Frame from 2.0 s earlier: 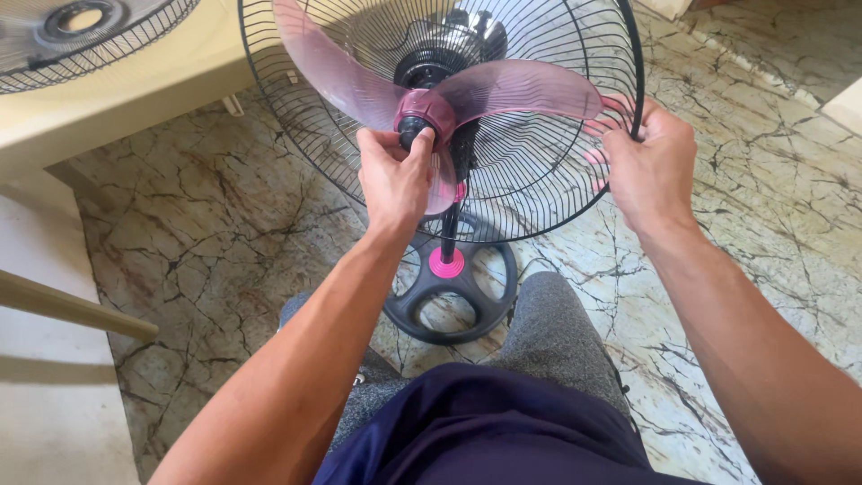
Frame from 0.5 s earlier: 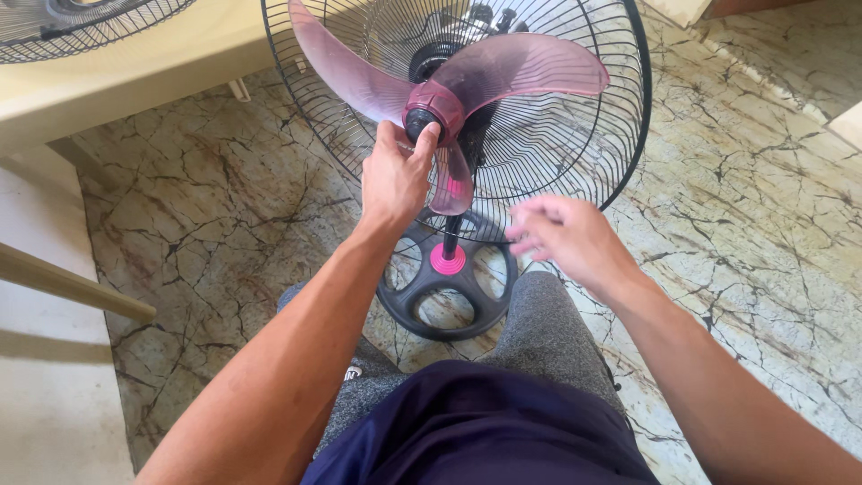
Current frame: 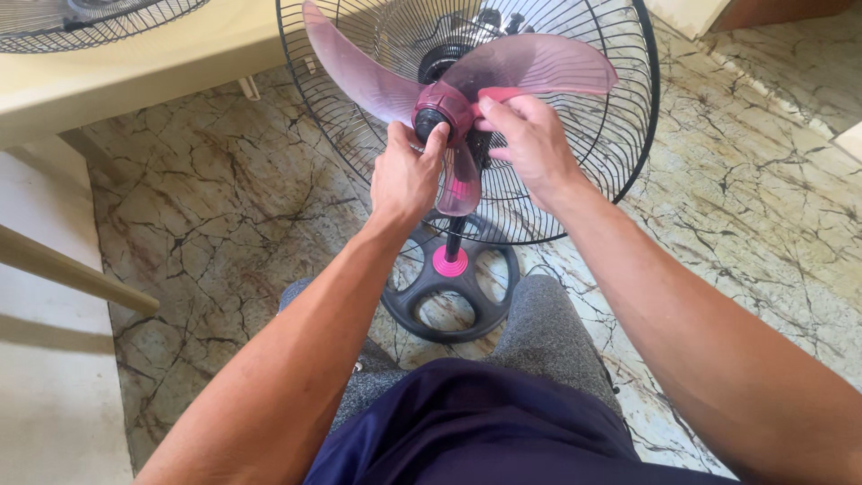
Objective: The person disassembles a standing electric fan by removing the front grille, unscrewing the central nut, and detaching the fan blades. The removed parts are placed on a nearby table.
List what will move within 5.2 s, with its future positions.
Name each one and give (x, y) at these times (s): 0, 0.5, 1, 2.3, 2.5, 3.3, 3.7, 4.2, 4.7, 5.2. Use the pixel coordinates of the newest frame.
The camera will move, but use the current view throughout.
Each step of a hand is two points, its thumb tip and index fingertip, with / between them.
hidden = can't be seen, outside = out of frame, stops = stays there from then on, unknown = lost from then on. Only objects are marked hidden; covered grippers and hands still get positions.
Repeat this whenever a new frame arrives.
translucent pink fan blades: (446, 98) (443, 99) (442, 100) (445, 102) (442, 101) (442, 100) (444, 99) (437, 99) (424, 99) (429, 98)
black round blade nut: (431, 125) (423, 130) (423, 134) (436, 129) (439, 128) (448, 123) (450, 121) (439, 124) stops
left hand: (446, 127)/(417, 144) (448, 118)/(415, 142) (434, 115)/(416, 145) (423, 111)/(424, 148) (429, 112)/(422, 149) (406, 110)/(430, 148) (429, 111)/(415, 144) (427, 112)/(416, 142) (398, 105)/(408, 129) (400, 108)/(407, 139)
right hand: (489, 99)/(479, 100) (458, 94)/(455, 109) (460, 106)/(450, 116) (463, 107)/(462, 113) (462, 109)/(462, 114) (461, 109)/(459, 111) (462, 108)/(460, 108) (447, 96)/(449, 109) (438, 101)/(441, 109) (441, 106)/(444, 117)

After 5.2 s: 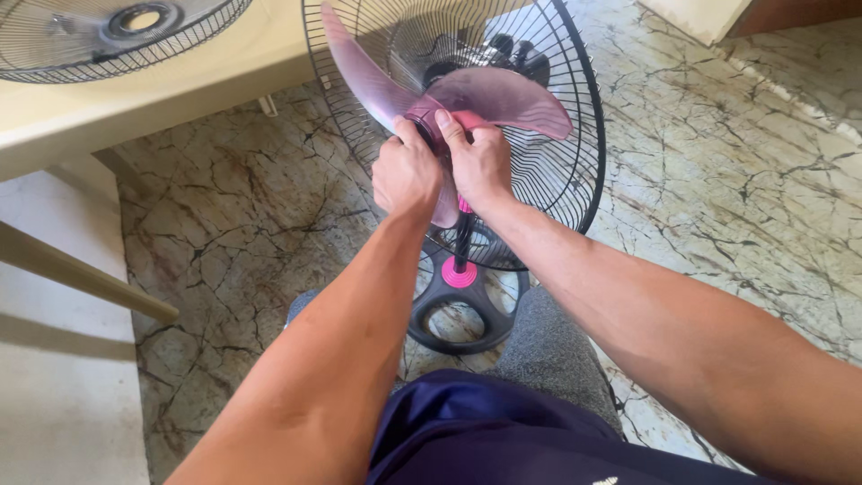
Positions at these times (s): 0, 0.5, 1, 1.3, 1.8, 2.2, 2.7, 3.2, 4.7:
black and pink standing fan: (451, 78) (453, 80) (460, 84) (465, 85) (472, 84) (487, 80) (501, 74) (507, 82) (522, 88)
translucent pink fan blades: (428, 106) (452, 115) (465, 119) (480, 116) (480, 116) (496, 112) (516, 116) (533, 119) (567, 108)
black round blade nut: (419, 132) (455, 152) (455, 152) (455, 152) (472, 151) (475, 150) (508, 142) (541, 146) (629, 121)
left hand: (400, 116)/(408, 147) (418, 133)/(407, 148) (320, 114)/(280, 81) (336, 132)/(303, 119) (346, 128)/(285, 87) (470, 136)/(471, 84) (507, 145)/(491, 124) (533, 140)/(507, 129) (587, 111)/(551, 116)
right hand: (440, 114)/(443, 125) (466, 108)/(464, 124) (496, 115)/(495, 133) (531, 126)/(533, 137) (504, 129)/(515, 140) (511, 125)/(521, 135) (532, 139)/(531, 157) (561, 131)/(551, 152) (599, 107)/(605, 94)

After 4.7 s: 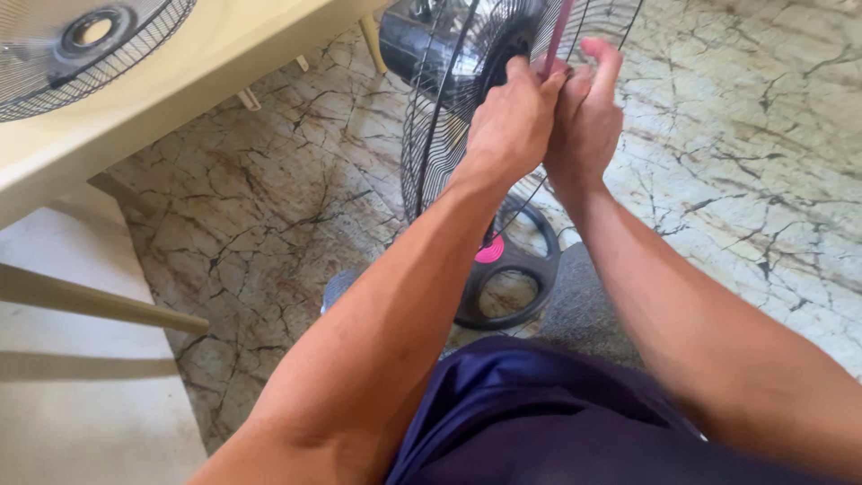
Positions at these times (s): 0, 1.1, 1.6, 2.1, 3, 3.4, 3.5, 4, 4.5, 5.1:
black and pink standing fan: (492, 57) (499, 60) (460, 73) (469, 81) (464, 78) (459, 75) (460, 73) (462, 69) (463, 67) (469, 64)
translucent pink fan blades: (547, 70) (549, 80) (499, 99) (478, 104) (473, 101) (479, 100) (479, 99) (476, 95) (475, 94) (457, 91)
black round blade nut: (567, 92) (565, 117) (484, 148) (443, 166) (422, 166) (433, 157) (433, 155) (427, 152) (423, 152) (400, 142)
left hand: (564, 71)/(529, 82) (559, 87)/(529, 100) (480, 112)/(460, 110) (438, 136)/(432, 122) (399, 105)/(379, 83) (436, 138)/(433, 135) (455, 145)/(449, 143) (479, 131)/(447, 142) (483, 133)/(439, 130) (449, 117)/(425, 138)
right hand: (576, 64)/(583, 49) (581, 88)/(587, 89) (486, 157)/(529, 132) (469, 170)/(484, 125) (463, 165)/(489, 123) (459, 141)/(503, 130) (462, 140)/(501, 138) (506, 124)/(529, 103) (501, 112)/(530, 103) (460, 107)/(485, 88)

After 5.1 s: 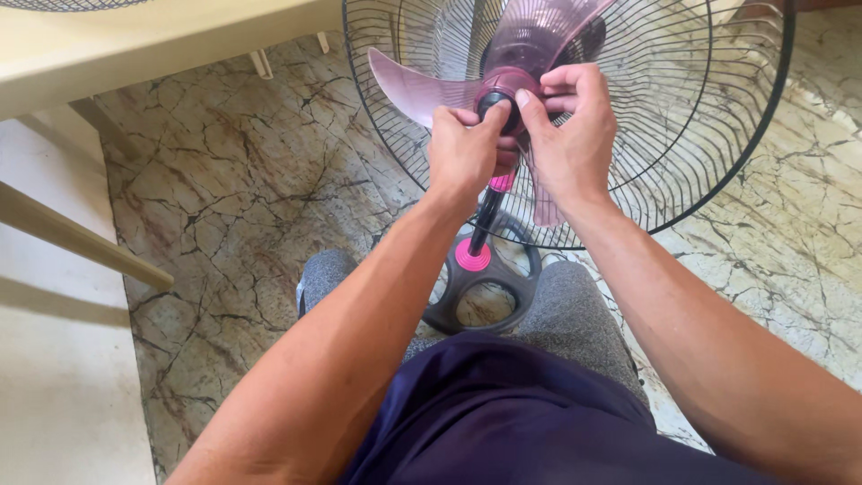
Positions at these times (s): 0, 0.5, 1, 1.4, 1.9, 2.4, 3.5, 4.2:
black and pink standing fan: (539, 57) (533, 60) (528, 64) (529, 62) (528, 64) (523, 74) (536, 70) (537, 64)
translucent pink fan blades: (510, 84) (505, 85) (506, 85) (504, 83) (502, 82) (495, 91) (481, 88) (485, 82)
black round blade nut: (496, 109) (489, 111) (490, 109) (486, 104) (486, 105) (480, 110) (471, 107) (472, 101)
left hand: (509, 104)/(476, 122) (497, 112)/(459, 100) (503, 104)/(458, 93) (503, 120)/(458, 95) (502, 113)/(456, 104) (492, 114)/(454, 103) (471, 90)/(451, 110) (481, 106)/(448, 98)
right hand: (521, 97)/(548, 83) (541, 69)/(546, 73) (527, 49)/(526, 27) (528, 43)/(513, 41) (519, 51)/(508, 54) (500, 63)/(493, 64) (483, 56)/(488, 55) (493, 56)/(493, 55)

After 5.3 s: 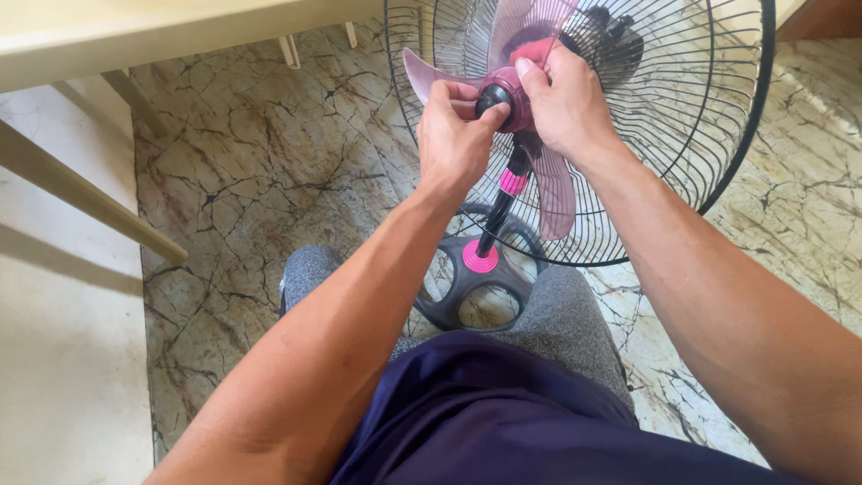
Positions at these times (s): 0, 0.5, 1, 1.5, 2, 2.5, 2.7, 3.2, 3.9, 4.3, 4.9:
black and pink standing fan: (566, 74) (564, 64) (568, 67) (570, 63) (575, 65) (555, 49) (556, 54) (557, 55) (566, 49) stops
translucent pink fan blades: (510, 88) (505, 82) (499, 77) (501, 70) (503, 75) (506, 69) (513, 75) (501, 73) (494, 66) stops
black round blade nut: (494, 105) (495, 102) (489, 102) (476, 108) (480, 102) (486, 92) (489, 96) (479, 92) (469, 94) stops
left hand: (505, 107)/(467, 92) (507, 111)/(459, 82) (498, 112)/(464, 91) (484, 103)/(477, 118) (488, 101)/(475, 96) (489, 96)/(466, 96) (483, 88)/(468, 110) (493, 101)/(465, 88) (486, 92)/(470, 92) (482, 91)/(466, 104) (484, 91)/(462, 97)
right hand: (523, 61)/(522, 56) (515, 98)/(517, 78) (498, 92)/(502, 86) (464, 74)/(455, 49) (484, 63)/(482, 48) (502, 94)/(505, 92) (508, 110)/(507, 105) (485, 46)/(485, 15) (462, 57)/(455, 38) stops

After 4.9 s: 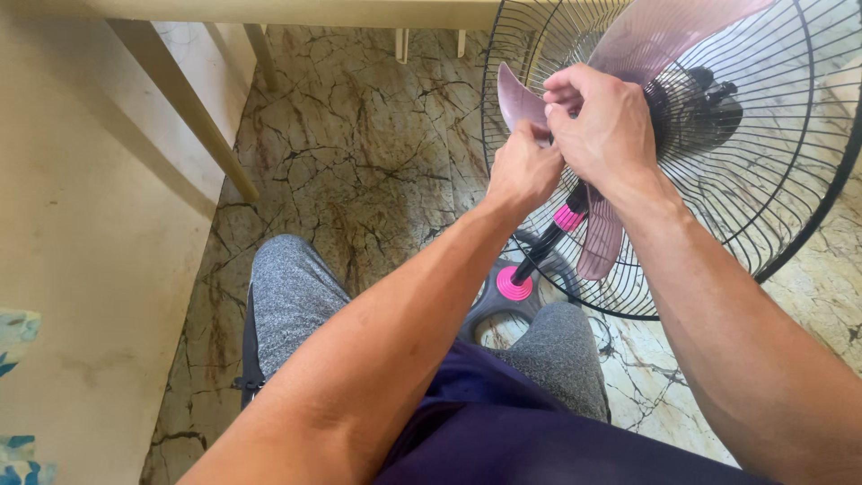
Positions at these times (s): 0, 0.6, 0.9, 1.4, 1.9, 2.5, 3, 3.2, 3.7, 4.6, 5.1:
black and pink standing fan: (657, 116) (662, 109) (664, 110) (665, 111) (667, 112) (673, 108) (676, 114) (678, 112) (680, 112) (689, 112) (688, 115)
translucent pink fan blades: (579, 117) (585, 112) (588, 114) (587, 115) (586, 117) (601, 130) (601, 134) (602, 133) (599, 132) (605, 131) (606, 134)
black round blade nut: (551, 136) (559, 129) (563, 134) (561, 133) (562, 136) (584, 140) stops
left hand: (566, 136)/(542, 136) (573, 131)/(546, 120) (570, 123)/(547, 149) (571, 130)/(549, 145) (574, 125)/(554, 162) (577, 119)/(556, 154) (569, 118)/(568, 180) (587, 126)/(560, 156) (593, 145)/(558, 142) (591, 152)/(558, 130) (546, 154)/(541, 154)
right hand: (552, 104)/(550, 84) (572, 99)/(567, 86) (570, 95)/(569, 88) (570, 98)/(568, 86) (573, 101)/(565, 88) (628, 111)/(607, 90) (620, 115)/(600, 94) (627, 114)/(605, 94) (635, 121)/(613, 95) stops

